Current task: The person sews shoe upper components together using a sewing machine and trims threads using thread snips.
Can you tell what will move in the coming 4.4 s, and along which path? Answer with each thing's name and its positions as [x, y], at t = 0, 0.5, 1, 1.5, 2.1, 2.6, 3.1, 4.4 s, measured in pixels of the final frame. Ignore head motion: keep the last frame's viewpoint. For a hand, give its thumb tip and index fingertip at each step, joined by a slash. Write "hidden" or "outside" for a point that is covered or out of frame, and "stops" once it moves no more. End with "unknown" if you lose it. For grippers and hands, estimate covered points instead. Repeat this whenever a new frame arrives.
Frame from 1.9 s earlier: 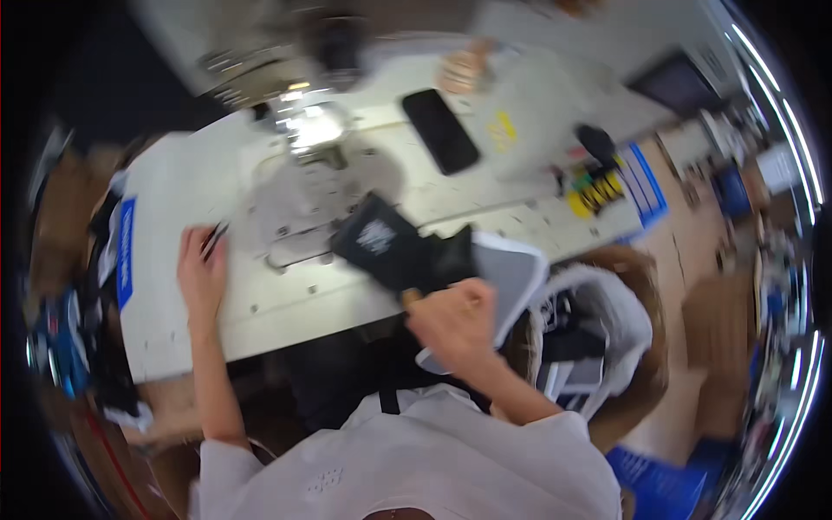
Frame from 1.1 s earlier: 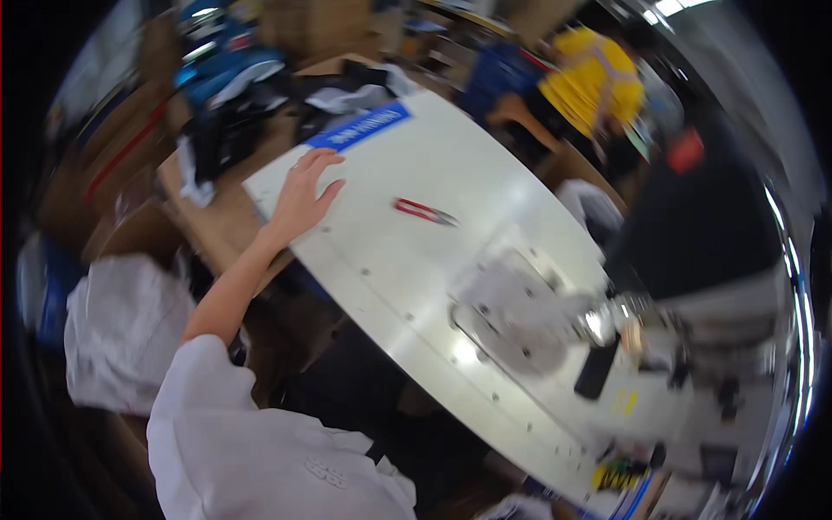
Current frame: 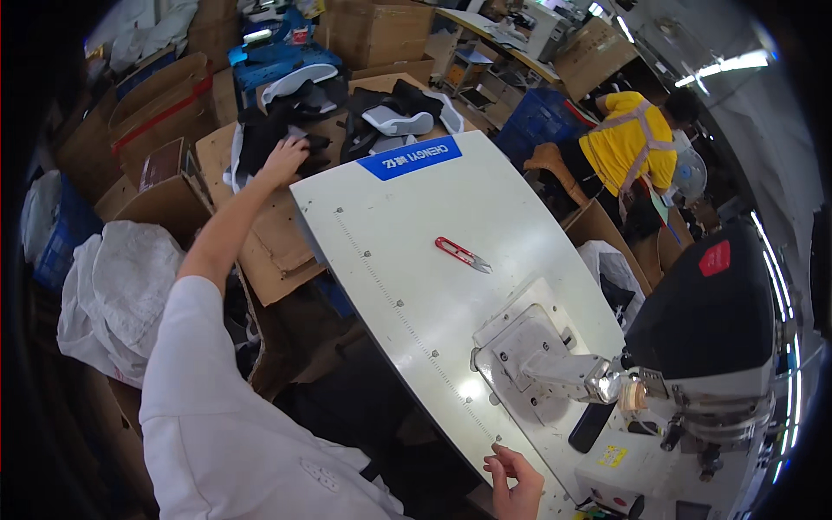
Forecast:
black and white shoe upper: [279, 146] [430, 67] [592, 374] [602, 349] [564, 343] [611, 397] [594, 392] [615, 402]
left hand: [296, 174]/[304, 157] [388, 44]/[393, 48] [487, 358]/[571, 287] [564, 296]/[600, 281] [546, 294]/[570, 297] [555, 362]/[582, 360] [557, 359]/[585, 358] [558, 373]/[593, 370]
right hand: [500, 462]/[501, 447] [501, 426]/[517, 400] [538, 352]/[546, 348] [616, 387]/[604, 385] [593, 390]/[595, 387] [598, 403]/[603, 416] [573, 420]/[587, 417] [557, 396]/[582, 391]

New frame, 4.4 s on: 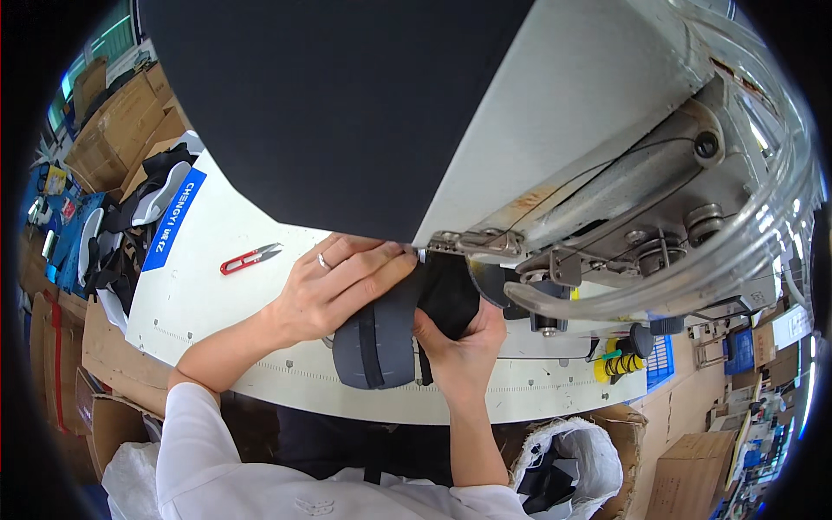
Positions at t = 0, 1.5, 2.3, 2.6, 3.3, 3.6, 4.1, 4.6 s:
black and white shoe upper: [397, 318] [400, 315] [405, 301] [410, 295] [420, 271] [419, 270] [417, 263] [414, 256]
left hand: [377, 297]/[405, 264] [373, 306]/[402, 268] [383, 310]/[402, 285] [380, 313]/[405, 284] [366, 299]/[403, 287] [368, 288]/[400, 288] [375, 287]/[398, 287] [388, 291]/[399, 281]
right hand: [413, 311]/[437, 284] [420, 308]/[443, 272] [426, 304]/[458, 260] [435, 300]/[481, 255] [432, 298]/[480, 255] [433, 294]/[474, 254] [438, 293]/[463, 257] [442, 291]/[458, 262]

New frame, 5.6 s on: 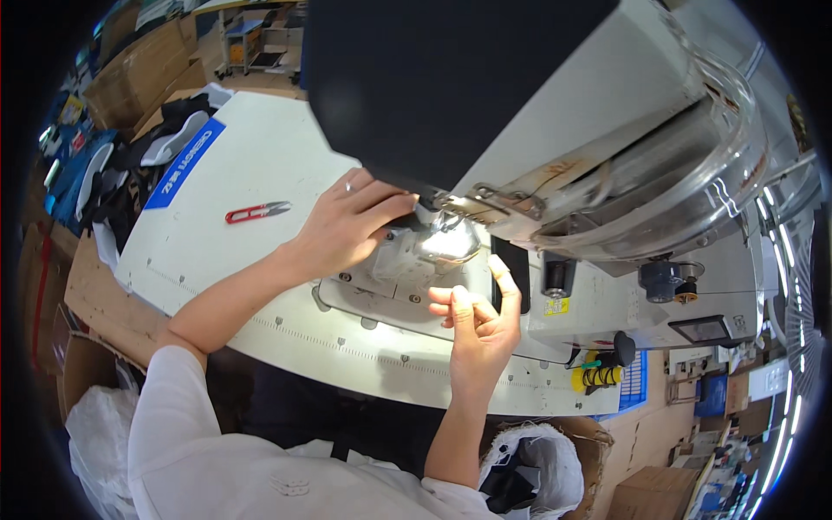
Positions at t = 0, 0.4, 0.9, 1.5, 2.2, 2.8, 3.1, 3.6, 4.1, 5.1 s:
black and white shoe upper: [410, 214] [335, 247] [313, 289] [310, 306] [399, 301] [396, 298] [394, 297] [393, 294] [387, 303] [381, 303]
left hand: [382, 229]/[407, 213] [328, 254]/[315, 163] [252, 266]/[268, 239] [198, 287]/[227, 259] [390, 269]/[373, 253] [393, 250]/[380, 255] [392, 249]/[381, 252] [394, 240]/[381, 247] [397, 235]/[396, 245] [354, 427]/[408, 304]
right hand: [452, 290]/[481, 260] [331, 291]/[361, 260] [411, 320]/[425, 304] [379, 311]/[383, 287] [457, 277]/[489, 266] [443, 271]/[455, 262] [444, 270]/[449, 255] [444, 266]/[450, 251] [440, 303]/[442, 286] [441, 311]/[439, 286]

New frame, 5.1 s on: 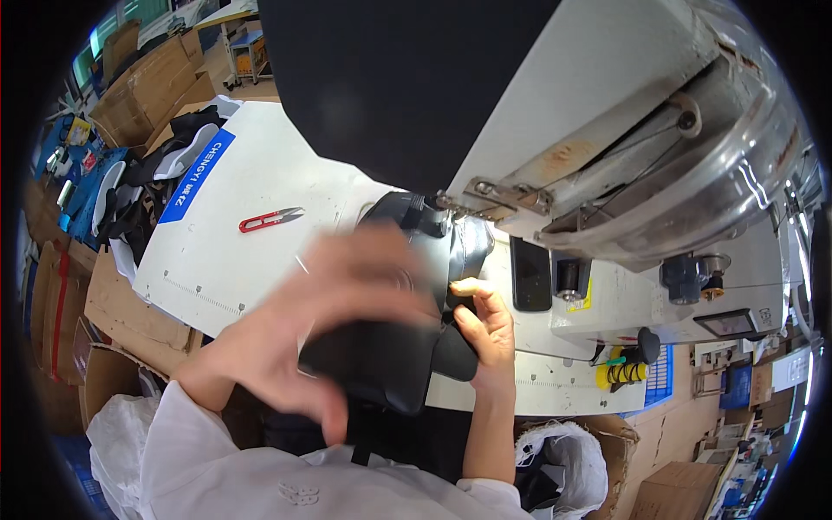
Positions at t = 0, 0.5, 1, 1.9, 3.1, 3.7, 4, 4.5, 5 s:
black and white shoe upper: [397, 305] [417, 292] [417, 279] [438, 283] [460, 288] [462, 289] [452, 289] [374, 230] [412, 235]
left hand: [365, 436]/[418, 309] [389, 364]/[414, 343] [389, 334]/[425, 323] [359, 317]/[413, 301] [374, 295]/[433, 278] [385, 275]/[436, 256] [400, 262]/[417, 240] [332, 134]/[334, 124] [397, 230]/[416, 219]
right hand: [458, 311]/[456, 286] [472, 326]/[449, 297] [480, 302]/[459, 280] [487, 303]/[458, 288] [524, 265]/[523, 276] [518, 251]/[522, 260] [524, 246]/[516, 254] [507, 262]/[516, 236] [478, 214]/[474, 209]

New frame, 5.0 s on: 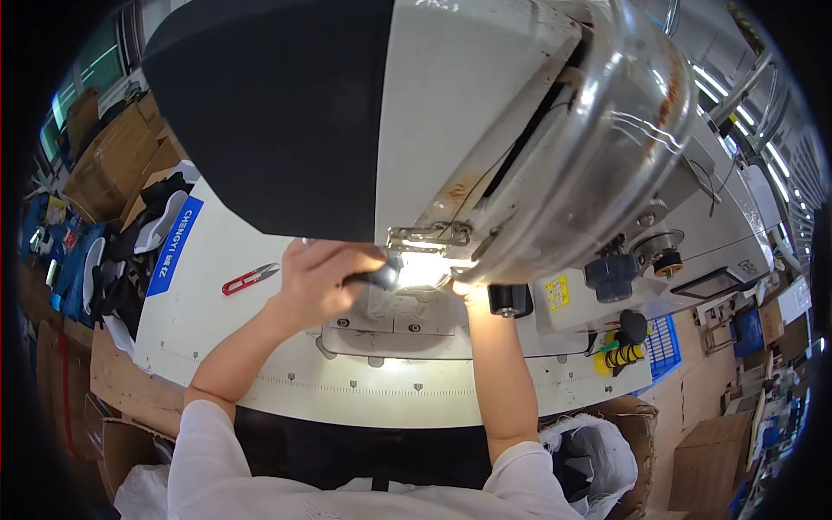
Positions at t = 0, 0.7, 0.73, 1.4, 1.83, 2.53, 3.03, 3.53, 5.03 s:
black and white shoe upper: [380, 270] [379, 287] [380, 288] [390, 283] [395, 279] [359, 237] [266, 255] [323, 369] [362, 353]
left hand: [361, 270]/[374, 257] [352, 316]/[364, 314] [353, 316]/[364, 314] [356, 303]/[358, 299] [368, 319]/[371, 297] [337, 228]/[343, 200] [207, 162]/[226, 173] [291, 329]/[286, 270] [368, 237]/[371, 224]
right hand: [442, 236]/[438, 232] [452, 272]/[442, 258] [450, 272]/[440, 257] [453, 272]/[447, 256] [462, 261]/[454, 248] [481, 288]/[464, 294] [279, 277]/[304, 249] [426, 354]/[440, 318] [399, 297]/[405, 293]

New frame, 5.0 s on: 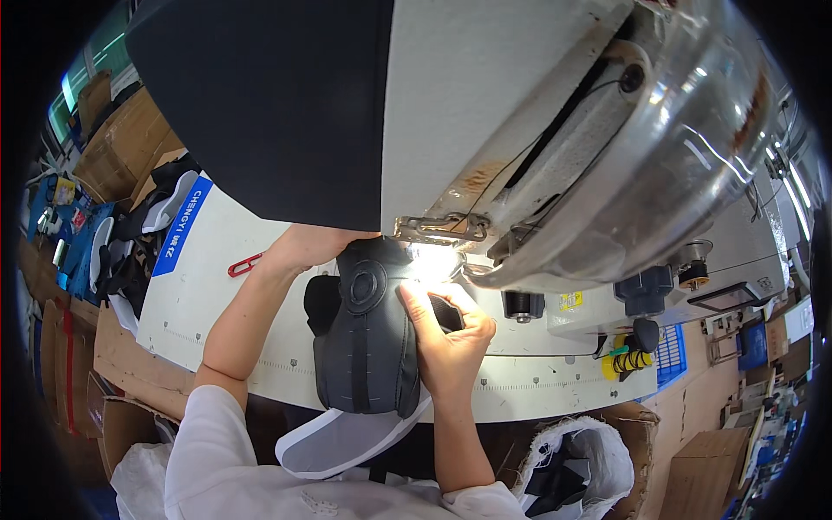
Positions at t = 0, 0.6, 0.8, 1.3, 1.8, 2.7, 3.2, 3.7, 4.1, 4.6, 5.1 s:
red thread snips: [250, 263] [250, 263] [250, 263] [250, 263] [250, 263] [298, 338] [339, 335] [301, 289] [265, 288] [276, 285] [276, 285]
black and white shoe upper: [368, 344] [362, 343] [363, 338] [377, 337] [418, 348] [384, 358] [398, 356] [407, 365] [629, 489] hidden hidden
left hand: [379, 224]/[382, 211] [383, 218]/[384, 208] [374, 210]/[381, 203] [360, 203]/[371, 193] [284, 246]/[283, 236] [306, 351]/[298, 336] [346, 344]/[337, 329] [306, 302]/[304, 290] [286, 297]/[278, 267] [184, 273]/[163, 252] [132, 302]/[131, 296]
right hand: [408, 288]/[415, 285] [410, 290]/[415, 288] [409, 282]/[417, 284] [425, 277]/[431, 284] [380, 370]/[381, 368] [349, 395]/[347, 392] [361, 395]/[393, 326] [383, 407]/[391, 351] [603, 489]/[618, 474] [597, 400]/[606, 391] [583, 373]/[592, 361]

